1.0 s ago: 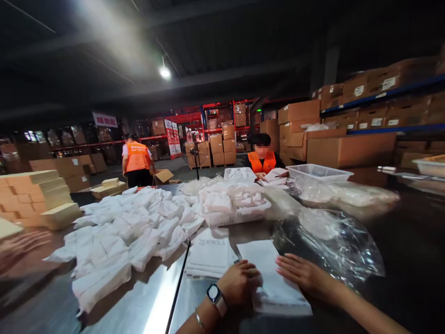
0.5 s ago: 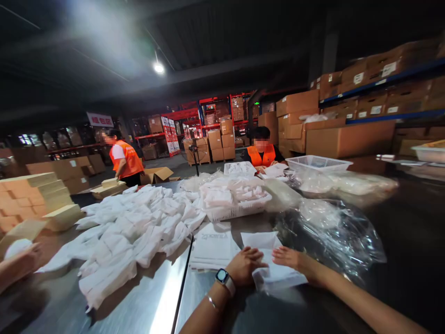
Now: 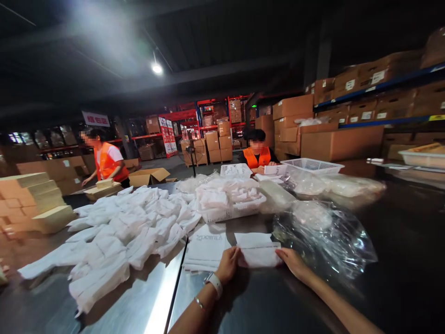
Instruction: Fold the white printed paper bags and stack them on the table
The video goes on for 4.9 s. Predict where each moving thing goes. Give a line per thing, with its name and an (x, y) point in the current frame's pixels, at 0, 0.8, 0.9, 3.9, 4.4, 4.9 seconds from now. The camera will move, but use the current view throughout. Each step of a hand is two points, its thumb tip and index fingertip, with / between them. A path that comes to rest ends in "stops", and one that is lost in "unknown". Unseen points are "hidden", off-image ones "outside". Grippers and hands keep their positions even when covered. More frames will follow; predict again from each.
left hand: (240, 244)/(243, 259) (248, 251)/(252, 244) (259, 260)/(263, 249) unknown

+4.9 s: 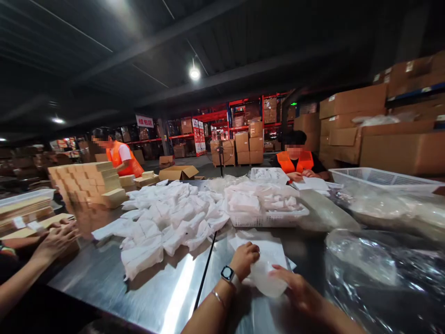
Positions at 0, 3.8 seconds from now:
white printed paper bag: (264, 254) (291, 277)
left hand: (255, 258)/(258, 261) (261, 266)/(271, 247)

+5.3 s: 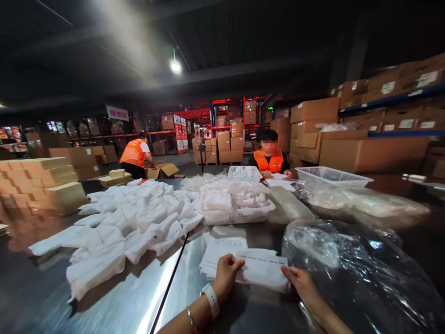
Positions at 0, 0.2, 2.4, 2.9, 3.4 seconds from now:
white printed paper bag: (262, 269) (262, 271) (247, 264) (248, 262) (155, 190)
left hand: (247, 256)/(236, 268) (241, 251)/(233, 267) (238, 256)/(246, 254) (239, 261)/(245, 250) (188, 220)/(183, 213)
right hand: (281, 265)/(285, 281) (279, 264)/(286, 282) (251, 250)/(245, 253) (251, 253)/(248, 254) (257, 239)/(251, 240)

